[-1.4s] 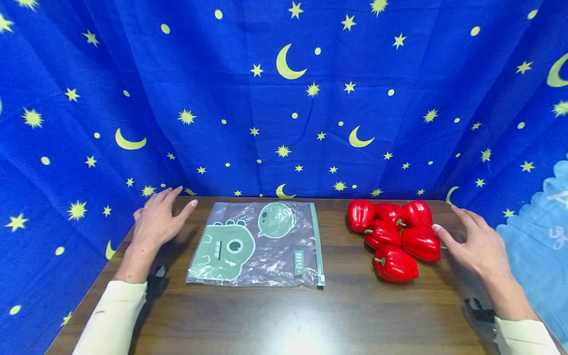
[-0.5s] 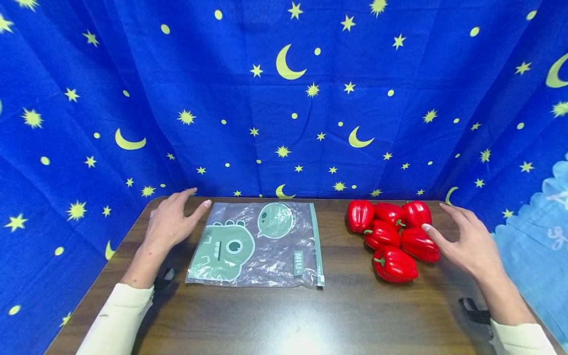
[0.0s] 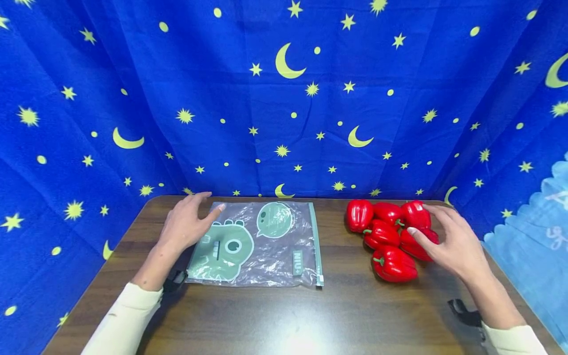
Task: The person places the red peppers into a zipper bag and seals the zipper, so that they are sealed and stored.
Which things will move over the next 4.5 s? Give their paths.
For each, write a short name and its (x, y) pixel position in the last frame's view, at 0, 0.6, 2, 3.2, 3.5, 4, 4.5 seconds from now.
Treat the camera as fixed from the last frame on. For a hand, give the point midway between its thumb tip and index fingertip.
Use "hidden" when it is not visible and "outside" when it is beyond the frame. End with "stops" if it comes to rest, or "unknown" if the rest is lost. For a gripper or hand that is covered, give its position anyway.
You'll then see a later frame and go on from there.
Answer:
red bell pepper: (394, 264) (394, 264) (394, 264) (394, 264) (392, 263) (392, 263) (384, 258)
left hand: (213, 199) (245, 205) (291, 218) (319, 232) (314, 233) (310, 232) (306, 235)
right hand: (415, 220) (402, 225) (389, 251) (382, 259) (383, 262) (384, 262) (377, 258)

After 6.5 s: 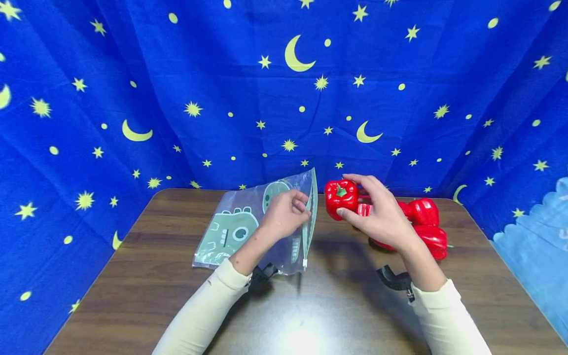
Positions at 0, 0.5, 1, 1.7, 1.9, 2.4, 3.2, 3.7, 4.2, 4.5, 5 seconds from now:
red bell pepper: (343, 199) (324, 188) (321, 189) (309, 196) (307, 197) (304, 199) (289, 206) (286, 205) (283, 205) (282, 206) (279, 207)
left hand: (306, 207) (305, 206) (298, 200) (289, 190) (289, 189) (289, 188) (283, 181) (279, 178) stops
right hand: (340, 194) (327, 185) (324, 186) (310, 196) (308, 197) (306, 199) (310, 199) (327, 207) (352, 216) (367, 221) (381, 233)

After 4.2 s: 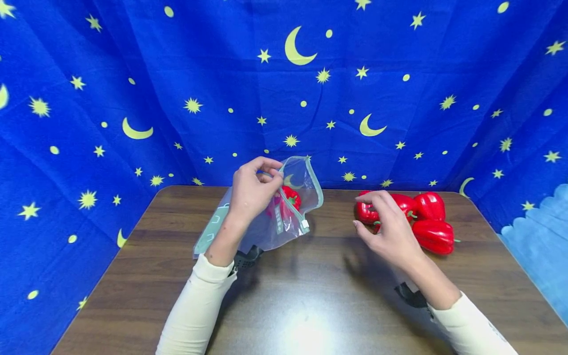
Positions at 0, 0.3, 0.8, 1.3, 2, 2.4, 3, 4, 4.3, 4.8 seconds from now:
red bell pepper: (285, 202) (283, 203) (281, 204) (276, 207) (275, 208) stops
red bell pepper: (393, 229) (393, 229) (393, 229) (393, 229) (388, 232) (389, 235) (385, 237) (367, 224) (360, 218) (348, 207)
right hand: (355, 212) (371, 217) (385, 229) (385, 234) (389, 238) (386, 237) (384, 239) (368, 223) (362, 216) (350, 205)

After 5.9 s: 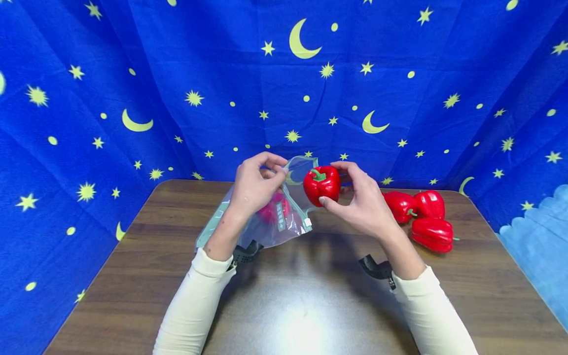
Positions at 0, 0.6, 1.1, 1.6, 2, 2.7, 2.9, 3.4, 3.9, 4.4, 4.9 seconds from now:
red bell pepper: (273, 207) (272, 208) (270, 208) (262, 211) stops
red bell pepper: (322, 186) (305, 188) (296, 202) (284, 216) stops
right hand: (324, 183) (303, 187) (298, 190) (313, 188) (330, 189) (353, 194) (356, 192) (359, 201) (362, 204) (362, 204) (357, 200)

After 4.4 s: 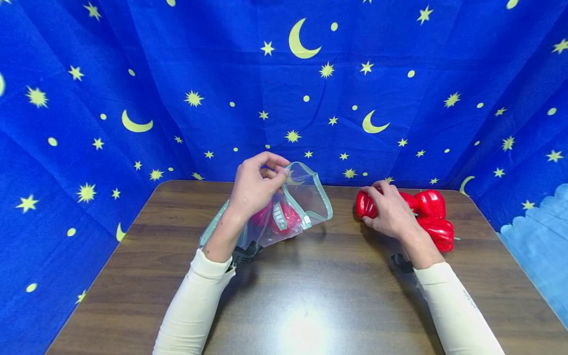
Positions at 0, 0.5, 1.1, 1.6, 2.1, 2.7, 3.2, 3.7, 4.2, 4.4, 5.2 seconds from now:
red bell pepper: (285, 218) (285, 218) (285, 219) (285, 219) (285, 219) (285, 219) (282, 219) (276, 219) (266, 227) stops
red bell pepper: (368, 204) (363, 200) (354, 194) (343, 192) (328, 189) (312, 189) (310, 195) (293, 205) (285, 215) (285, 217) (289, 217)
right hand: (362, 204) (357, 200) (350, 194) (339, 194) (322, 192) (308, 190) (306, 194) (291, 200) (301, 195) (310, 194) (339, 199)

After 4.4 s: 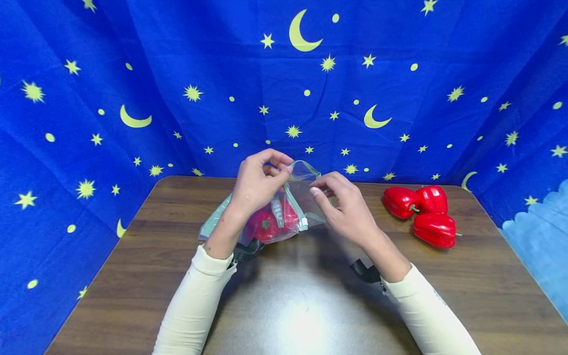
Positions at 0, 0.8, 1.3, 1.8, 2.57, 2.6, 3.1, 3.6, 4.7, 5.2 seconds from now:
red bell pepper: (399, 202) (399, 202) (399, 202) (399, 202) (400, 201) (400, 201) (397, 202) (392, 205) (375, 199) (362, 199)
right hand: (311, 190) (340, 195) (362, 191) (380, 187) (392, 193) (392, 193) (390, 198) (386, 201) (370, 195) (358, 195)

